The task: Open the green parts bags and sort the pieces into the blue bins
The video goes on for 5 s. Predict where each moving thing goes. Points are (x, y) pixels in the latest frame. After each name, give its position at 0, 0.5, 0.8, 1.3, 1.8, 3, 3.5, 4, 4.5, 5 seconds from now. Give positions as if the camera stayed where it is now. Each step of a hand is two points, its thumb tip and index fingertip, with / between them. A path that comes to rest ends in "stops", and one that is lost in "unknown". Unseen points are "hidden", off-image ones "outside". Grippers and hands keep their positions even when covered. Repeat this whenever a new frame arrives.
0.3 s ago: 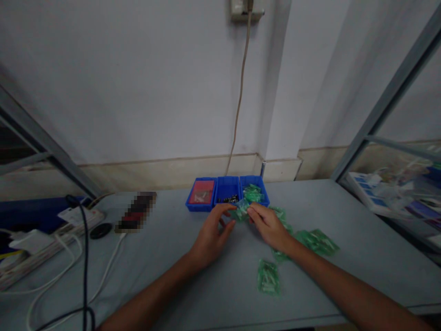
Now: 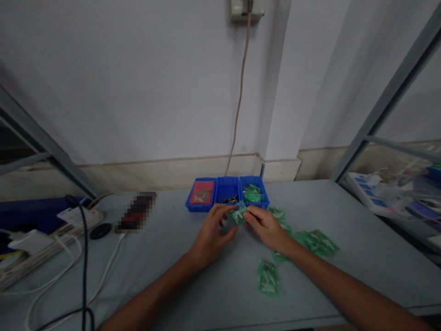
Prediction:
left hand: (235, 227)/(237, 208) (229, 212)/(231, 230) (231, 212)/(231, 223) (232, 220)/(231, 210) (236, 224)/(233, 206) (236, 224)/(236, 215) (228, 214)/(230, 226) (229, 215)/(227, 228) (226, 213)/(226, 228) (227, 210)/(226, 224)
right hand: (243, 214)/(247, 225) (243, 218)/(237, 211) (244, 224)/(235, 213) (242, 216)/(254, 226) (243, 215)/(255, 225) (245, 212)/(245, 211) (243, 219)/(237, 205) (246, 216)/(244, 211) (247, 212)/(244, 219) (248, 208)/(245, 215)

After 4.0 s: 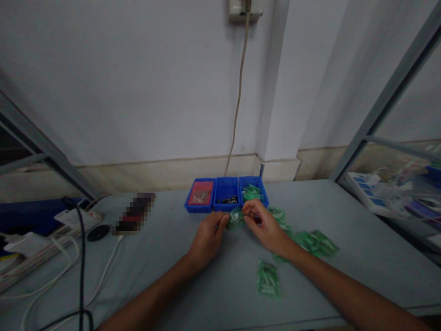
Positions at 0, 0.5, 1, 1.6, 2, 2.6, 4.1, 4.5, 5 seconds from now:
left hand: (228, 216)/(227, 229) (225, 213)/(225, 228) (226, 211)/(226, 225) (227, 212)/(228, 219) (224, 208)/(225, 215) (236, 218)/(234, 217) (235, 217)/(236, 213) (232, 216)/(232, 215) (232, 219)/(233, 218)
right hand: (246, 216)/(243, 211) (246, 212)/(243, 220) (248, 209)/(244, 216) (249, 208)/(249, 198) (247, 213)/(250, 212) (245, 216)/(246, 211) (241, 216)/(247, 224) (240, 219)/(241, 214) (243, 214)/(242, 215)

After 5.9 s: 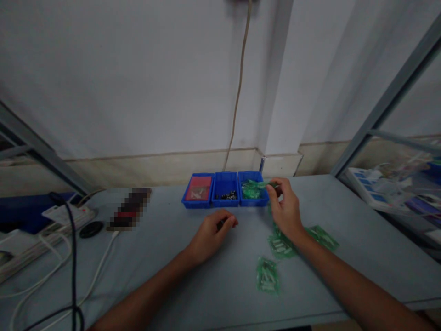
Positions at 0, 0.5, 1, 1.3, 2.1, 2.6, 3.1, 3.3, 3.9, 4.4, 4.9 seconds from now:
green parts bag: (267, 275) (267, 275) (267, 275) (267, 275) (267, 275) (249, 261) (248, 264) (247, 265) (245, 270) stops
green parts bag: (277, 211) (277, 211) (277, 211) (277, 211) (277, 211) (265, 219) (229, 218) (227, 217) (233, 217) (235, 217) (236, 214)
green parts bag: (280, 246) (280, 246) (280, 246) (280, 246) (280, 246) (269, 243) (240, 230) (241, 227) (243, 241) stops
green parts bag: (322, 237) (322, 237) (322, 237) (322, 237) (322, 237) (304, 240) (295, 234) (291, 232) (282, 227) stops
left hand: (235, 218)/(236, 227) (236, 221)/(236, 230) (236, 221)/(235, 230) (236, 221)/(236, 229) (249, 247)/(251, 240) (254, 299)/(259, 254) (231, 218)/(230, 213) (225, 213)/(226, 208) (234, 219)/(231, 216) (237, 220)/(235, 215) (237, 220)/(234, 220)
right hand: (270, 186)/(268, 184) (261, 192)/(258, 189) (263, 192)/(258, 190) (260, 196)/(252, 194) (290, 203)/(284, 189) (268, 248)/(260, 229) (241, 217)/(237, 215) (242, 212)/(238, 209) (242, 221)/(239, 216) (242, 217)/(242, 219) (242, 217)/(241, 219)

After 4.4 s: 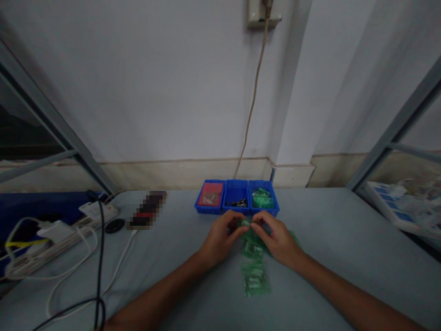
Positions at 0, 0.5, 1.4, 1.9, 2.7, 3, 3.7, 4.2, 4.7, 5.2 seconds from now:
left hand: (248, 227)/(246, 222) (248, 227)/(245, 227) (244, 224)/(243, 229) (244, 225)/(240, 232) (246, 225)/(240, 234) (244, 224)/(239, 232) (240, 221)/(246, 230) (242, 229)/(248, 221) (245, 224)/(247, 234) (241, 219)/(241, 228)
right hand: (253, 224)/(253, 227) (253, 225)/(252, 227) (253, 224)/(255, 230) (254, 223)/(255, 217) (257, 224)/(252, 219) (257, 223)/(254, 225) (257, 221)/(254, 222) (257, 221)/(253, 222) (258, 222)/(256, 213) (259, 222)/(253, 219)

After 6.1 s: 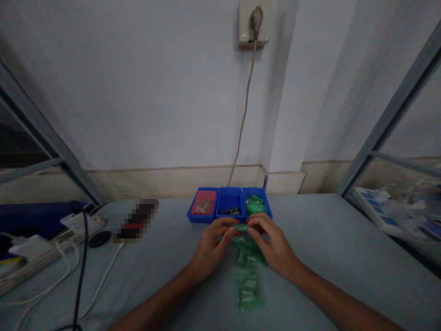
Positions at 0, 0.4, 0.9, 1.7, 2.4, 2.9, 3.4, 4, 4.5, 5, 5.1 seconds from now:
green parts bag: (241, 229) (240, 233) (241, 235) (239, 228) (242, 234) (240, 231) (241, 233) (243, 235) (242, 239) stops
left hand: (235, 229)/(242, 236) (239, 237)/(241, 229) (234, 227)/(232, 240) (233, 228)/(235, 236) (233, 232)/(235, 214) (232, 228)/(233, 238) (233, 227)/(234, 240) (237, 236)/(240, 230) (233, 229)/(237, 243) (236, 242)/(243, 225) (237, 243)/(243, 228)
right hand: (250, 228)/(248, 231) (248, 229)/(248, 234) (246, 238)/(240, 230) (253, 228)/(252, 241) (247, 233)/(258, 245) (253, 226)/(249, 237) (246, 238)/(240, 223) (249, 230)/(254, 246) (245, 238)/(244, 238) (249, 232)/(257, 245) (249, 232)/(258, 245)

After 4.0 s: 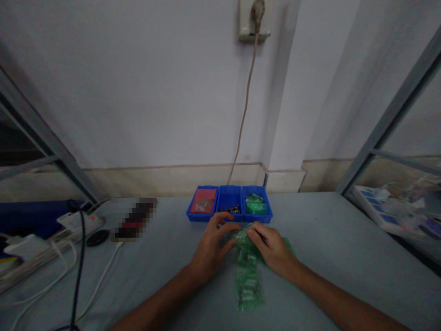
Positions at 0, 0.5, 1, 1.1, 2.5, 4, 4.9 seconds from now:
left hand: (237, 236)/(240, 229) (233, 228)/(237, 242) (236, 241)/(243, 224) (237, 242)/(243, 227) (249, 253)/(244, 229) (242, 246)/(246, 234) (236, 240)/(246, 232)
right hand: (249, 229)/(254, 245) (245, 237)/(244, 237) (248, 231)/(257, 244) (249, 231)/(258, 244) (250, 232)/(255, 243) (249, 233)/(257, 247) (250, 229)/(250, 221)

